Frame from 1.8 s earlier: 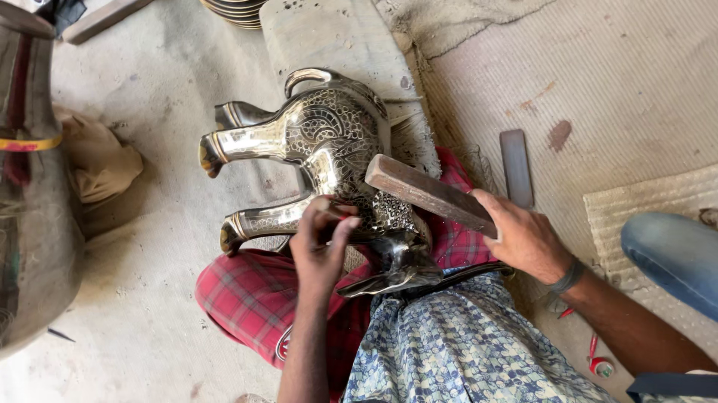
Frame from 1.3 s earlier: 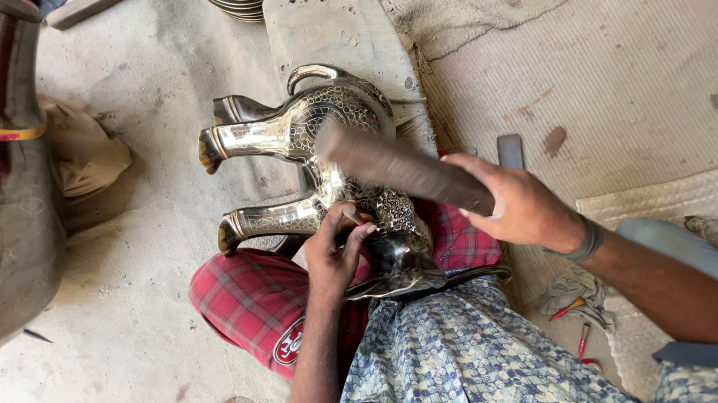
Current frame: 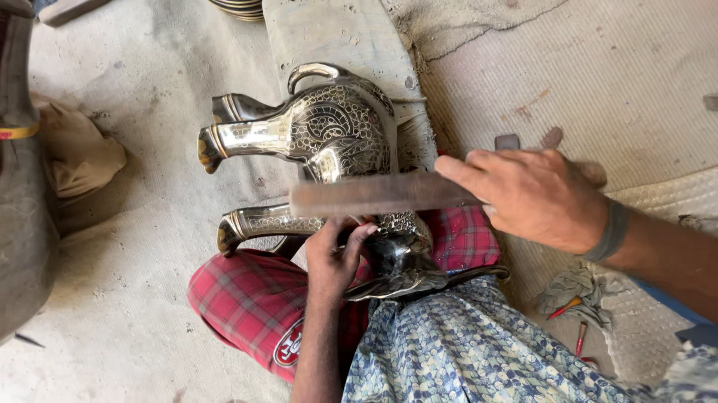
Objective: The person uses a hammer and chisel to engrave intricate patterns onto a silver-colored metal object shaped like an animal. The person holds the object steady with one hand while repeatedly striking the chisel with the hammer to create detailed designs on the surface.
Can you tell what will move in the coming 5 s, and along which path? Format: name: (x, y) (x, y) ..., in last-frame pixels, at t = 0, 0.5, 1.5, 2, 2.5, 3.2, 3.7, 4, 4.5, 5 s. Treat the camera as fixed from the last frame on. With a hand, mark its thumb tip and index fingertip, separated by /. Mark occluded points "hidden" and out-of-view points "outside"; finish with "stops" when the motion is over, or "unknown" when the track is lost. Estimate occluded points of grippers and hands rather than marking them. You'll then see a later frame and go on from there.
wooden bar mallet: (426, 190) (432, 195) (434, 195) (426, 174) (428, 179) (420, 167) (435, 182) (413, 158) (447, 182) (425, 158)
small red chisel: (362, 219) (361, 213) (357, 201) (362, 201) (364, 207) (363, 201) (367, 211) (368, 202) stops
left hand: (371, 226)/(359, 211) (374, 228)/(363, 217) (372, 213)/(351, 187) (374, 213)/(355, 188) (374, 215)/(356, 190) (374, 215)/(360, 195) (378, 216)/(368, 201) (378, 216)/(366, 192) (380, 216)/(368, 205) (378, 216)/(368, 189)
right hand: (473, 200)/(445, 159) (476, 206)/(451, 160) (469, 240)/(466, 189) (466, 217)/(459, 161) (480, 187)/(457, 147) (494, 189)/(474, 150) (484, 187)/(464, 151) (481, 192)/(460, 148) (479, 186)/(467, 154) (481, 198)/(469, 153)

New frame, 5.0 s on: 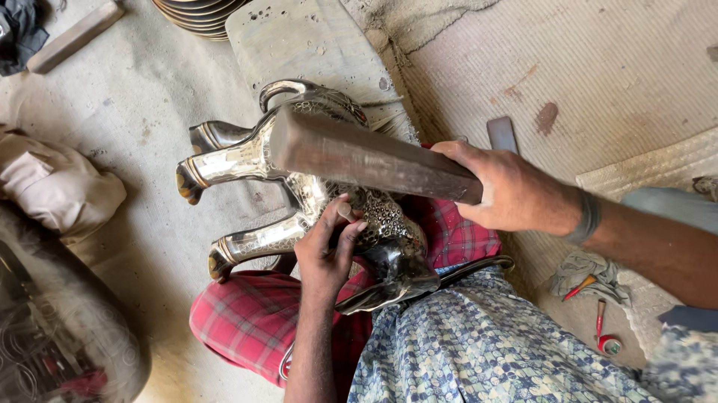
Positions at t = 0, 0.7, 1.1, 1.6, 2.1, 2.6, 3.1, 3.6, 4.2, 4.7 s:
wooden bar mallet: (393, 165) (414, 186) (423, 181) (409, 179) (411, 176) (368, 185) (374, 183) (423, 160) (401, 181) (387, 184)
small red chisel: (350, 213) (351, 217) (331, 205) (336, 211) (336, 213) (337, 215) (337, 217) (335, 213) hidden hidden
left hand: (358, 227)/(343, 202) (361, 227)/(349, 208) (341, 222)/(331, 211) (351, 220)/(328, 201) (351, 220)/(332, 206) (347, 220)/(333, 209) (349, 220)/(336, 207) (349, 219)/(327, 203) (353, 221)/(335, 209) (353, 220)/(338, 209)
right hand: (455, 196)/(433, 154) (463, 189)/(437, 158) (481, 204)/(453, 156) (460, 204)/(430, 154) (443, 179)/(412, 140) (438, 182)/(399, 147) (438, 186)/(406, 151) (482, 181)/(441, 133) (460, 185)/(427, 149) (461, 174)/(418, 150)

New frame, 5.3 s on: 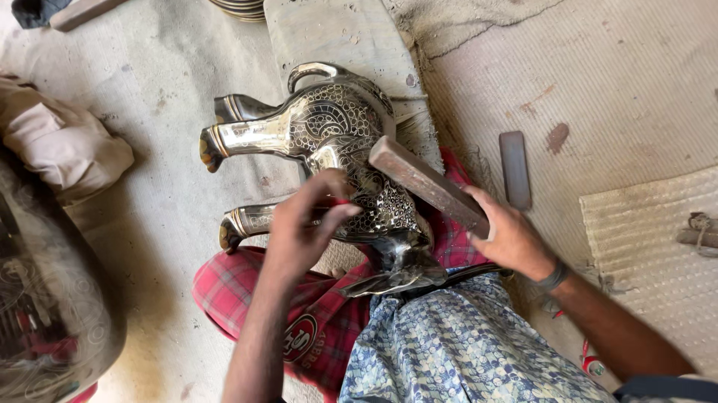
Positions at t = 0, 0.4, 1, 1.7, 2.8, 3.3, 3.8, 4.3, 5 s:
wooden bar mallet: (433, 190) (439, 195) (498, 131) (451, 183) (441, 169) (486, 137) (441, 194) (434, 194) (414, 175)
small red chisel: (339, 197) (382, 202) (374, 208) (377, 209) (380, 207) (379, 209) (373, 213) (345, 209) (362, 210)
left hand: (354, 210)/(340, 194) (384, 224)/(383, 184) (379, 229)/(372, 199) (381, 229)/(374, 193) (381, 229)/(377, 192) (379, 229)/(377, 192) (374, 229)/(376, 199) (361, 219)/(339, 202) (377, 217)/(364, 204)
right hand: (466, 233)/(465, 185) (469, 239)/(473, 194) (477, 225)/(479, 194) (497, 215)/(485, 168) (476, 217)/(469, 185) (475, 219)/(471, 172) (487, 228)/(486, 180) (464, 243)/(463, 192) (468, 187)/(444, 145)

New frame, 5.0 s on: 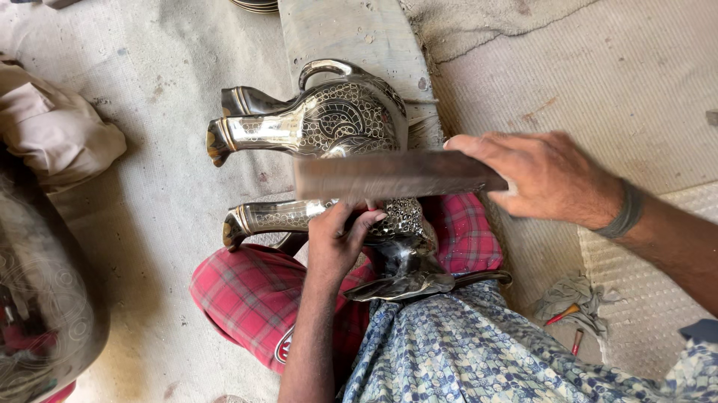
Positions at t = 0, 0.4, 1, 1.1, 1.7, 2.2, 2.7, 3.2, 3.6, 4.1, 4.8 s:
wooden bar mallet: (424, 174) (443, 173) (425, 108) (441, 172) (427, 147) (438, 165) (441, 155) (443, 182) (454, 189) (448, 188) (454, 144)
left hand: (384, 213)/(372, 198) (384, 215)/(374, 197) (381, 214)/(366, 186) (383, 212)/(373, 196) (380, 214)/(367, 185) (381, 214)/(369, 182) (381, 217)/(371, 188) (387, 219)/(378, 201) (384, 217)/(376, 198) (382, 216)/(374, 194) (383, 212)/(372, 181)
right hand: (476, 189)/(457, 145) (482, 183)/(462, 134) (470, 185)/(455, 131) (479, 184)/(453, 135) (477, 183)/(461, 136) (494, 189)/(472, 148) (491, 196)/(476, 156) (486, 204)/(465, 155) (501, 216)/(487, 164) (494, 215)/(482, 164) (485, 197)/(482, 147)

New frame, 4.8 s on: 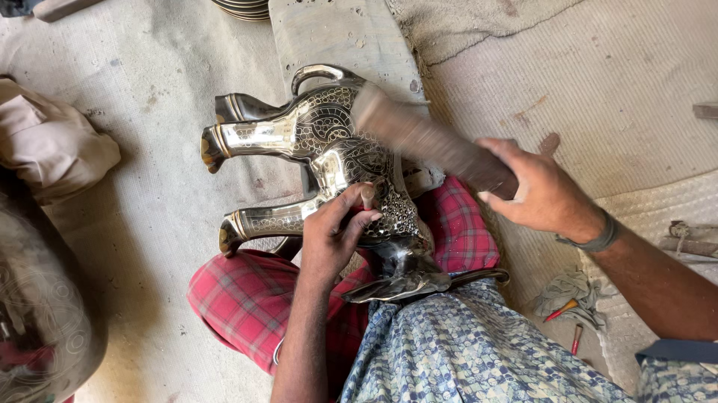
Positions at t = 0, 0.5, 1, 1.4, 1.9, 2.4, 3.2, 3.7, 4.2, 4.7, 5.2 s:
wooden bar mallet: (444, 148) (427, 173) (431, 176) (441, 188) (468, 203) (486, 211) (446, 188) (457, 193) (439, 192) (428, 171) (448, 189)
small red chisel: (367, 199) (367, 202) (367, 202) (361, 202) (221, 307) (372, 203) (383, 207) (381, 206) (365, 199) (369, 203) (371, 202)
left hand: (377, 216)/(366, 186) (378, 215)/(368, 195) (376, 216)/(368, 197) (363, 216)/(358, 203) (239, 306)/(203, 295) (386, 214)/(374, 189) (389, 217)/(381, 199) (386, 217)/(380, 201) (377, 214)/(360, 186) (377, 215)/(366, 198) (376, 212)/(367, 198)
right hand: (478, 198)/(472, 149) (470, 191)/(450, 149) (478, 194)/(460, 152) (490, 215)/(477, 173) (468, 269)/(479, 221) (471, 276)/(485, 230) (483, 207)/(473, 164) (490, 211)/(471, 170) (480, 229)/(467, 173) (479, 194)/(457, 148) (494, 209)/(469, 169)

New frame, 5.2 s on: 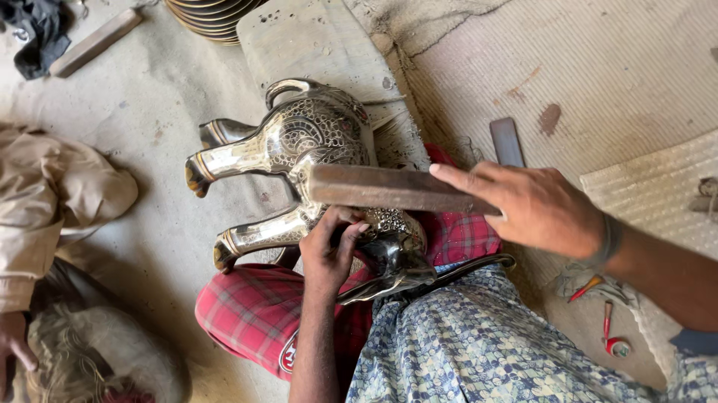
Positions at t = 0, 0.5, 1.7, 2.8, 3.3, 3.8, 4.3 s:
wooden bar mallet: (426, 191) (425, 184) (388, 163) (422, 175) (417, 176) (434, 166) (455, 129)
small red chisel: (352, 216) hidden (351, 204) (356, 206) (354, 200) (348, 196) (364, 197)
left hand: (359, 225)/(347, 213) (359, 223)/(347, 211) (360, 217)/(349, 201) (366, 219)/(354, 201) (365, 216)/(353, 197) (360, 208)/(346, 187) (371, 210)/(359, 182)
right hand: (481, 203)/(441, 169) (465, 176)/(421, 155) (461, 180)/(419, 150) (458, 179)/(445, 154) (475, 182)/(444, 162) (455, 199)/(446, 150) (470, 182)/(470, 138)

